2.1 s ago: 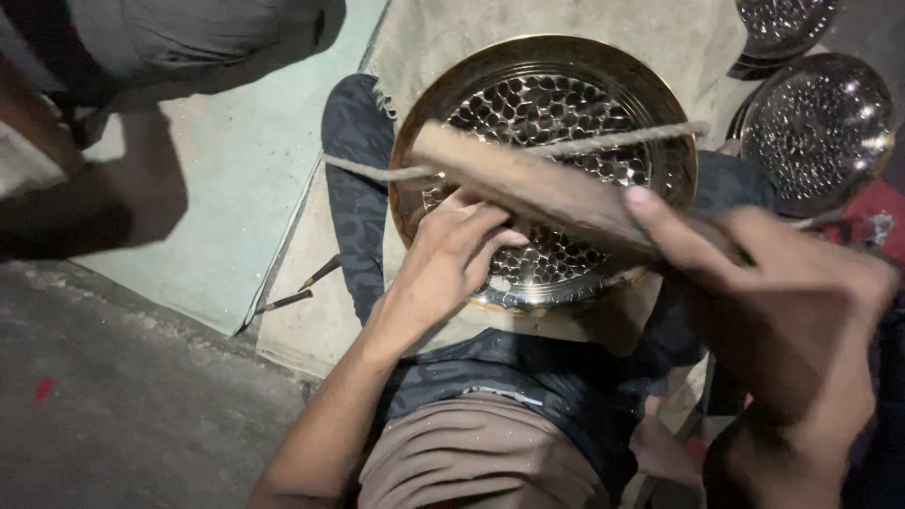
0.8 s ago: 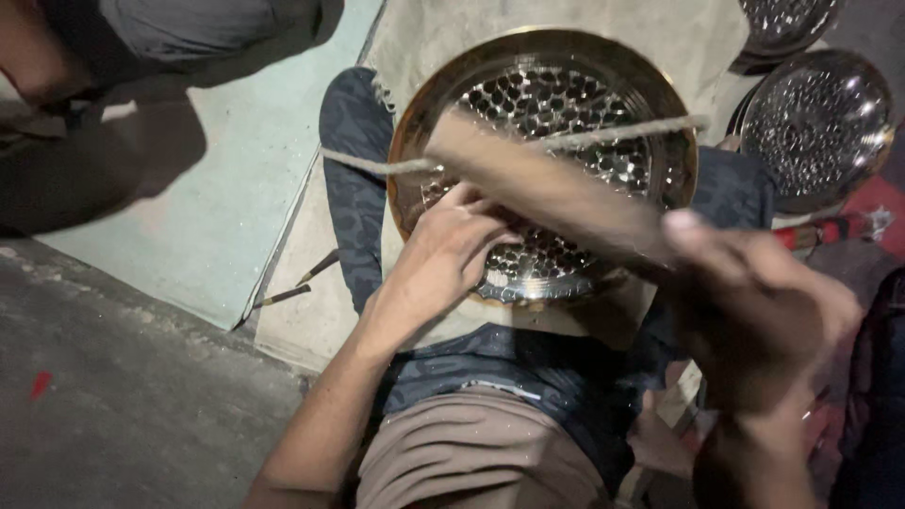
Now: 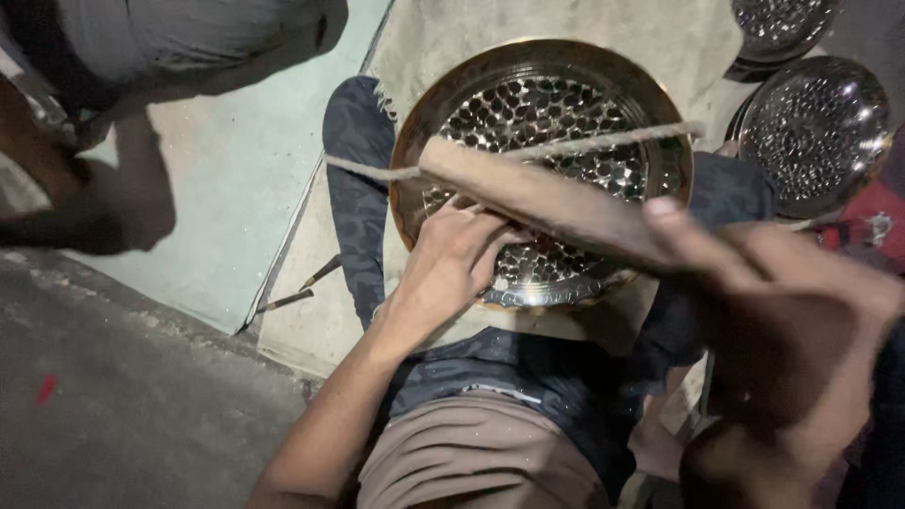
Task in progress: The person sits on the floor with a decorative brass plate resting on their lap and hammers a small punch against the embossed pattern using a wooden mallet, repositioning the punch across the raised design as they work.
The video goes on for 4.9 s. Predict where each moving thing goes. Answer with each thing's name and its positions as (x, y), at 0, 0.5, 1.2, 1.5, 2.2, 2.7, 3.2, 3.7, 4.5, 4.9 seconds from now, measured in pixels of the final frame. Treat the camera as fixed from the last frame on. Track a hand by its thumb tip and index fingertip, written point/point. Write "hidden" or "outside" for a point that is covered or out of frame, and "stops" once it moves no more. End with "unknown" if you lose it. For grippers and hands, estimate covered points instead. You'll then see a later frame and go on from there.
wooden mallet: (566, 206) (575, 185) (740, 158) (627, 177) (675, 145) (756, 147) (605, 162) (669, 145) (718, 153) (549, 132)
small metal punch with red band: hidden hidden (513, 217) (522, 217) (531, 221) (533, 220) (532, 222) (528, 216) (516, 220) (512, 224)
right hand: (688, 249)/(686, 202) (679, 219)/(678, 185) (672, 238)/(761, 160) (638, 244)/(715, 179) (660, 246)/(686, 224) (677, 230)/(700, 191) (676, 227)/(688, 186) (682, 214)/(711, 165) (636, 240)/(734, 166) (639, 235)/(653, 182)

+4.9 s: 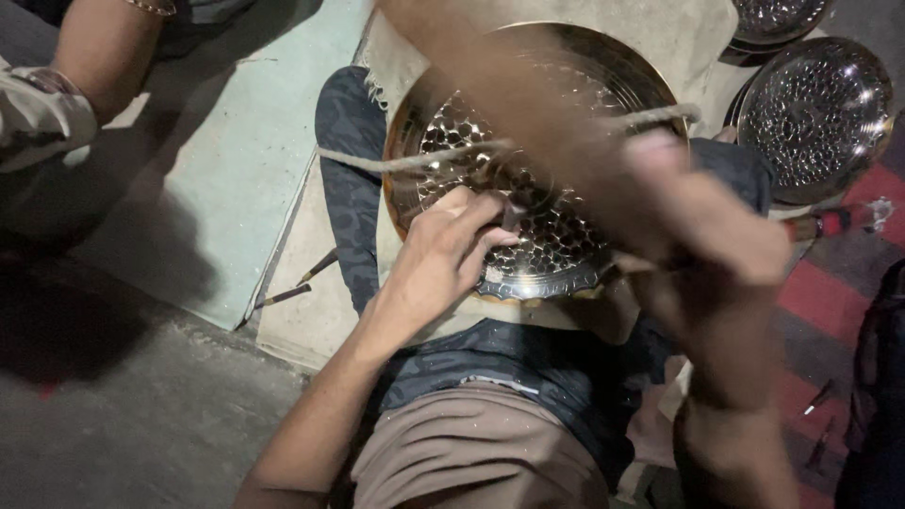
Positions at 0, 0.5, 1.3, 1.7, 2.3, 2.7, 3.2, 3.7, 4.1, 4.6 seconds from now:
wooden mallet: (544, 120) (519, 193) (533, 187) (767, 230) (669, 201) (608, 222) (759, 195) (728, 181) (802, 178) (814, 215)
small metal punch with red band: (509, 215) hidden hidden (512, 186) (551, 228) (531, 215) (545, 217) (549, 220) (554, 220) (569, 227)
left hand: (504, 235)/(503, 212) (507, 239)/(508, 218) (504, 240)/(508, 218) (520, 235)/(524, 193) (511, 239)/(549, 212) (489, 236)/(549, 210) (507, 235)/(543, 200) (507, 231)/(546, 201) (508, 229)/(555, 203) (534, 247)/(569, 209)
right hand: (636, 224)/(649, 169) (626, 227)/(594, 200) (649, 243)/(624, 218) (656, 305)/(701, 280) (674, 315)/(685, 253) (683, 315)/(684, 229) (683, 272)/(754, 203) (729, 243)/(758, 210) (687, 280)/(695, 241) (706, 287)/(820, 229)

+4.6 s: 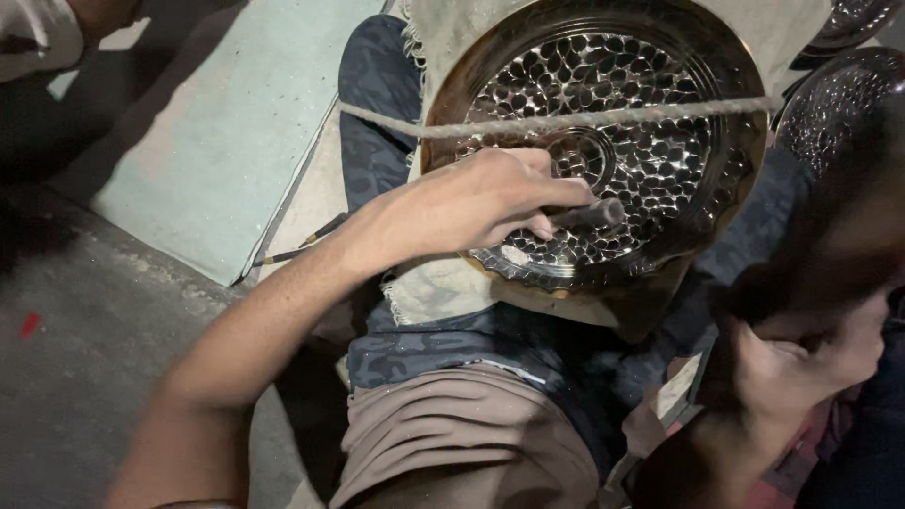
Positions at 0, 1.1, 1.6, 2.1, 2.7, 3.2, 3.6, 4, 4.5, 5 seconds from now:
wooden mallet: (841, 233) (683, 232) (724, 251) (641, 232) (822, 351) (639, 235) (745, 258) (721, 186) outside outside
small metal punch with red band: (587, 216) (584, 220) (586, 220) (571, 215) (552, 209) (556, 214) (344, 181) (341, 91) (414, 55) (420, 83)
left hand: (548, 233)/(589, 198) (543, 223)/(584, 205) (528, 219)/(585, 201) (542, 224)/(555, 221) (547, 229)/(571, 195) (546, 224)/(575, 213) (388, 200)/(369, 172) (350, 98)/(357, 83) (411, 72)/(404, 64) (421, 92)/(416, 86)
right hand: (717, 293)/(844, 247) (702, 302)/(742, 294) (710, 303)/(735, 280) (685, 297)/(723, 270) (711, 339)/(778, 337) (708, 311)/(742, 275) (630, 315)/(681, 294) (612, 261)/(677, 235) (683, 23)/outside outside

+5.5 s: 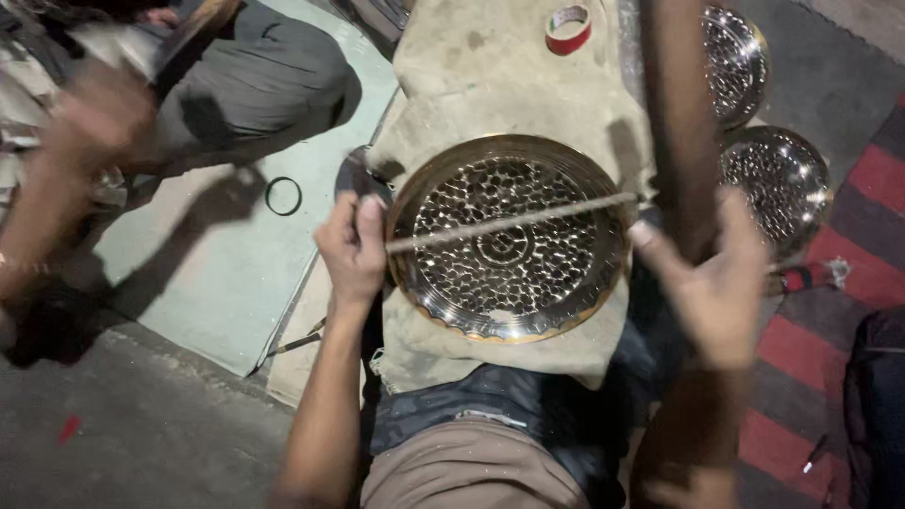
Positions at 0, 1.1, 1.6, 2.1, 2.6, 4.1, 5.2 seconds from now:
wooden mallet: (682, 127) (704, 288) (659, 299) (600, 223) (597, 291) (604, 311) (598, 309)
small metal punch with red band: (361, 181) (494, 308) (497, 332) (513, 331) (512, 336) (519, 338) (502, 341)
left hand: (369, 196)/(373, 216) (508, 322)/(497, 304) (513, 349)/(500, 320) (524, 349)/(510, 310) (524, 350)/(507, 314) (522, 362)/(518, 329) (515, 363)/(501, 322)
right hand: (634, 220)/(674, 184) (600, 353)/(634, 311) (670, 360)/(692, 291) (677, 362)/(664, 252) (663, 369)/(637, 263) (709, 395)/(660, 316) (708, 371)/(689, 282)

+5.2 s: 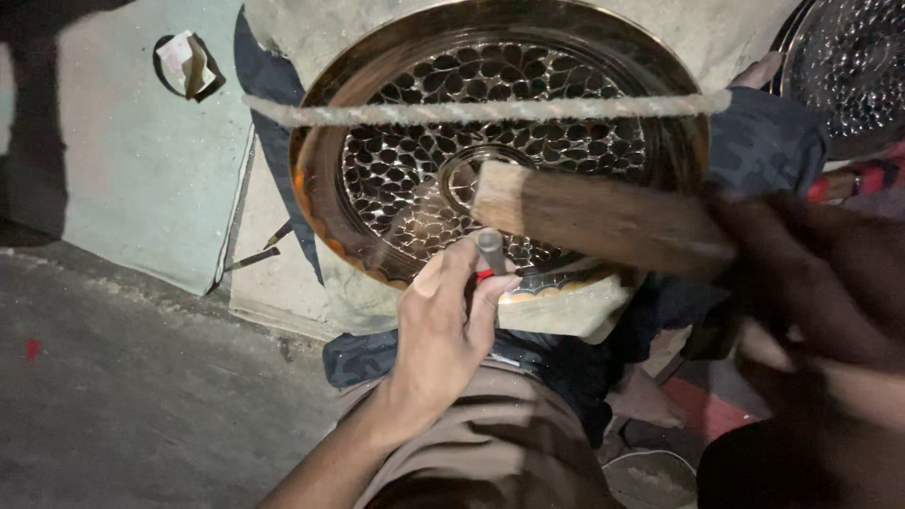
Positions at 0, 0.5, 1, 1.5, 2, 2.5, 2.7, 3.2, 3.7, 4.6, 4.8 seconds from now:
wooden mallet: (608, 222) (562, 221) (563, 234) (556, 227) (569, 227) (696, 165) (558, 220) (559, 226) (801, 163) (571, 234) (556, 234)
small metal punch with red band: (489, 254) (488, 259) (479, 264) (477, 261) (481, 255) (483, 246) (480, 251) (475, 254) (465, 248) (478, 260) (478, 265)
left hand: (503, 278)/(488, 233) (503, 267)/(486, 238) (489, 268)/(488, 248) (487, 264)/(487, 255) (478, 269)/(482, 239) (494, 267)/(489, 231) (497, 264)/(483, 228) (491, 264)/(479, 247) (480, 270)/(466, 228) (482, 277)/(478, 237) (486, 275)/(482, 258)
right hand: (727, 301)/(737, 200) (658, 317)/(621, 218) (686, 324)/(657, 201) (681, 279)/(684, 185) (711, 266)/(683, 196) (723, 271)/(733, 190) (696, 274)/(671, 206) (690, 272)/(657, 191) (684, 258)/(752, 135) (697, 291)/(674, 206) (698, 290)/(657, 212)

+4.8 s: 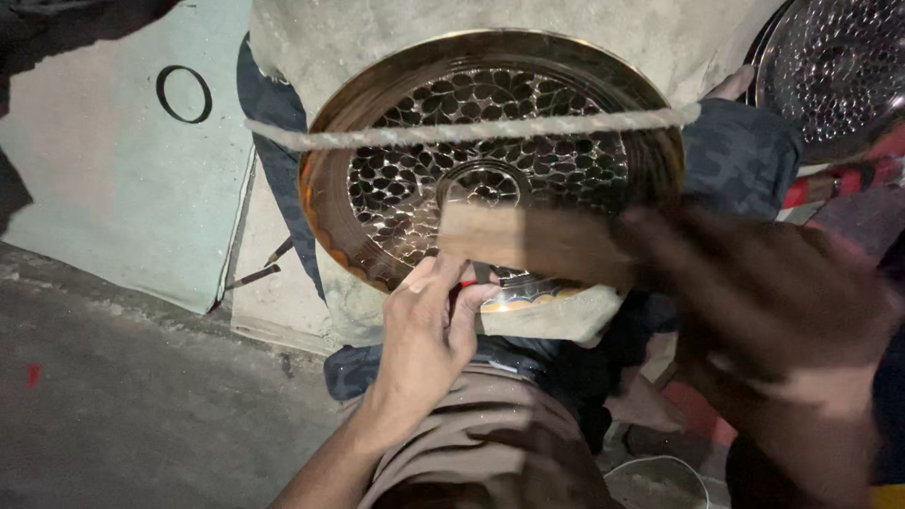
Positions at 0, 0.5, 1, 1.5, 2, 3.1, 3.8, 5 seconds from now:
wooden mallet: (552, 243) (564, 243) (655, 188) (694, 172) (560, 236) (585, 162) (555, 223) (639, 188)
small metal punch with red band: (477, 276) (476, 269) (466, 258) (472, 257) (472, 261) (470, 247) stops
left hand: (485, 285)/(480, 269) (482, 284)/(477, 248) (476, 282)/(468, 233) (478, 280)/(473, 235) (475, 280)/(470, 234) (469, 273)/(468, 223) (466, 270)/(466, 224) (478, 275)/(473, 224)
right hand: (690, 293)/(647, 219) (688, 293)/(650, 221) (688, 305)/(681, 203) (696, 334)/(683, 219) (668, 297)/(668, 224) (675, 280)/(658, 191) (681, 282)/(651, 199) (683, 276)/(723, 195)

